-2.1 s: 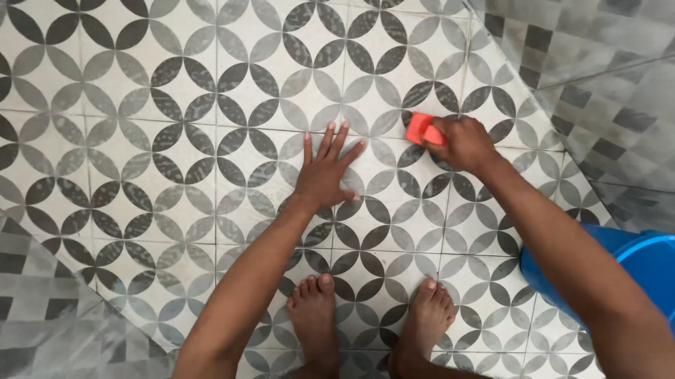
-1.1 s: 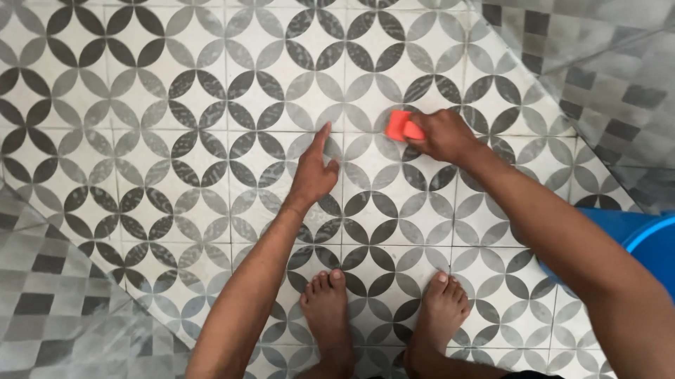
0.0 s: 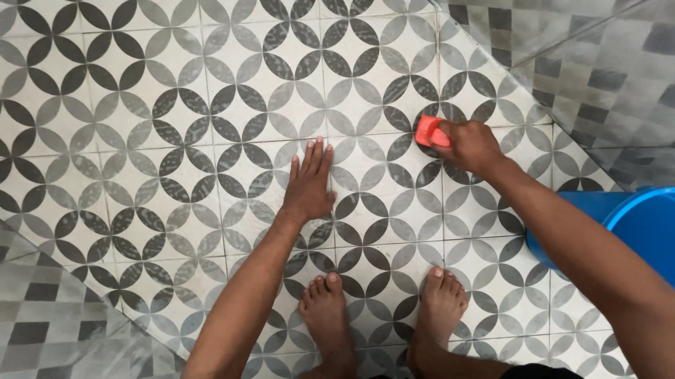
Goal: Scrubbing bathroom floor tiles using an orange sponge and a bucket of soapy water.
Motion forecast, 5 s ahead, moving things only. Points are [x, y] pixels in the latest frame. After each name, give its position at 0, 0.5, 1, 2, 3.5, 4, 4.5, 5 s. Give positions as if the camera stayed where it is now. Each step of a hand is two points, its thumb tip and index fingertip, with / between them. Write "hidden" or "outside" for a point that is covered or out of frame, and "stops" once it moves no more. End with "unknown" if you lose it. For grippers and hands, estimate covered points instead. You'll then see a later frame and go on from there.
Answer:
orange scrub brush: [439, 133] [385, 123] [369, 122] [427, 124] [419, 122] [423, 127] [371, 123] [326, 117]
left hand: [335, 195]/[328, 145] [334, 195]/[328, 146] [331, 194]/[327, 144] [335, 197]/[327, 145] [341, 197]/[327, 145] [341, 197]/[329, 145] [340, 181]/[322, 133] [311, 144]/[304, 101]
right hand: [433, 146]/[441, 131] [383, 137]/[389, 124] [365, 133]/[373, 121] [424, 137]/[427, 119] [419, 136]/[424, 120] [418, 142]/[421, 123] [370, 141]/[374, 126] [314, 144]/[315, 130]

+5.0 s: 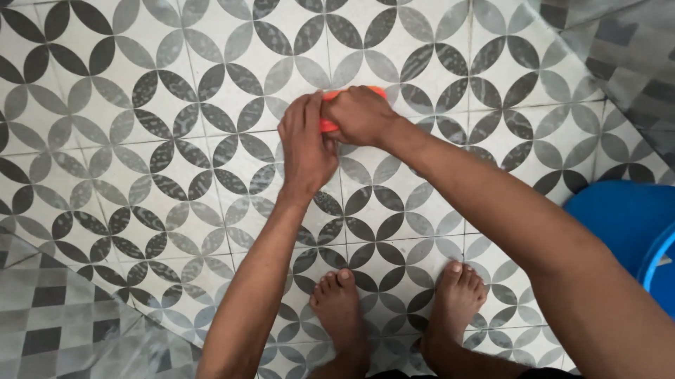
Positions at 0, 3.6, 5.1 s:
orange scrub brush: [344, 106] [369, 32] [392, 62]
left hand: [326, 140]/[317, 91] [355, 50]/[370, 12] [373, 90]/[384, 44]

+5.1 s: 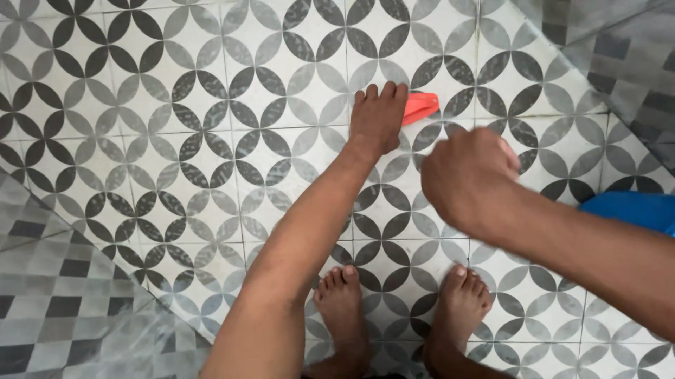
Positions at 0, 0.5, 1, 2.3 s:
orange scrub brush: [407, 108] [405, 82] [383, 63] [343, 45]
left hand: [387, 132]/[400, 92] [391, 109]/[389, 69] [382, 103]/[359, 51] [352, 84]/[322, 40]
right hand: [467, 193]/[468, 182] [495, 284]/[474, 265] [603, 368]/[592, 357] [492, 262]/[496, 260]

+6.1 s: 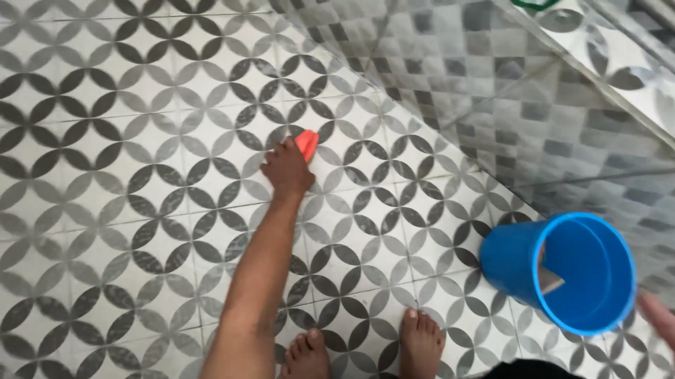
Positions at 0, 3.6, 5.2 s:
orange scrub brush: [302, 149] [338, 158] [379, 170]
left hand: [306, 171]/[290, 141] [337, 186]/[328, 153] [371, 193]/[369, 161]

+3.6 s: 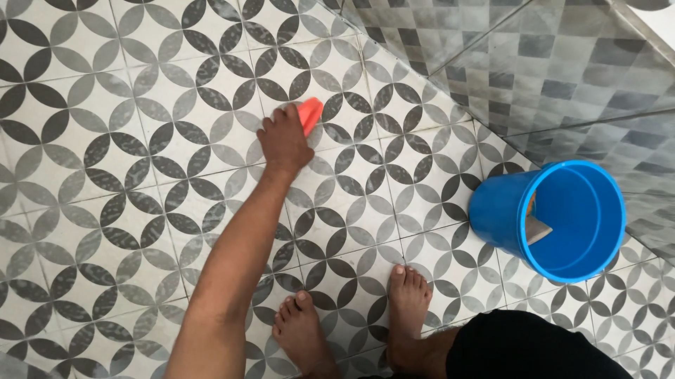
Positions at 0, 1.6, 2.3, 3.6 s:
orange scrub brush: [304, 119] [352, 131] [272, 144] [350, 91]
left hand: [305, 151]/[291, 114] [344, 157]/[340, 120] [280, 170]/[258, 143] [353, 107]/[347, 70]

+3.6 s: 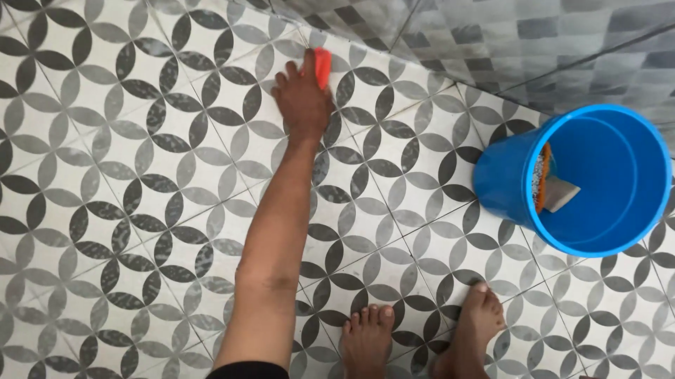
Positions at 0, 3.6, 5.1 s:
orange scrub brush: [319, 74] [132, 163] [232, 149]
left hand: [327, 90]/[308, 52] [158, 167]/[116, 159] [246, 159]/[215, 142]
right hand: [473, 308]/[480, 299] [456, 260]/[454, 253] unknown

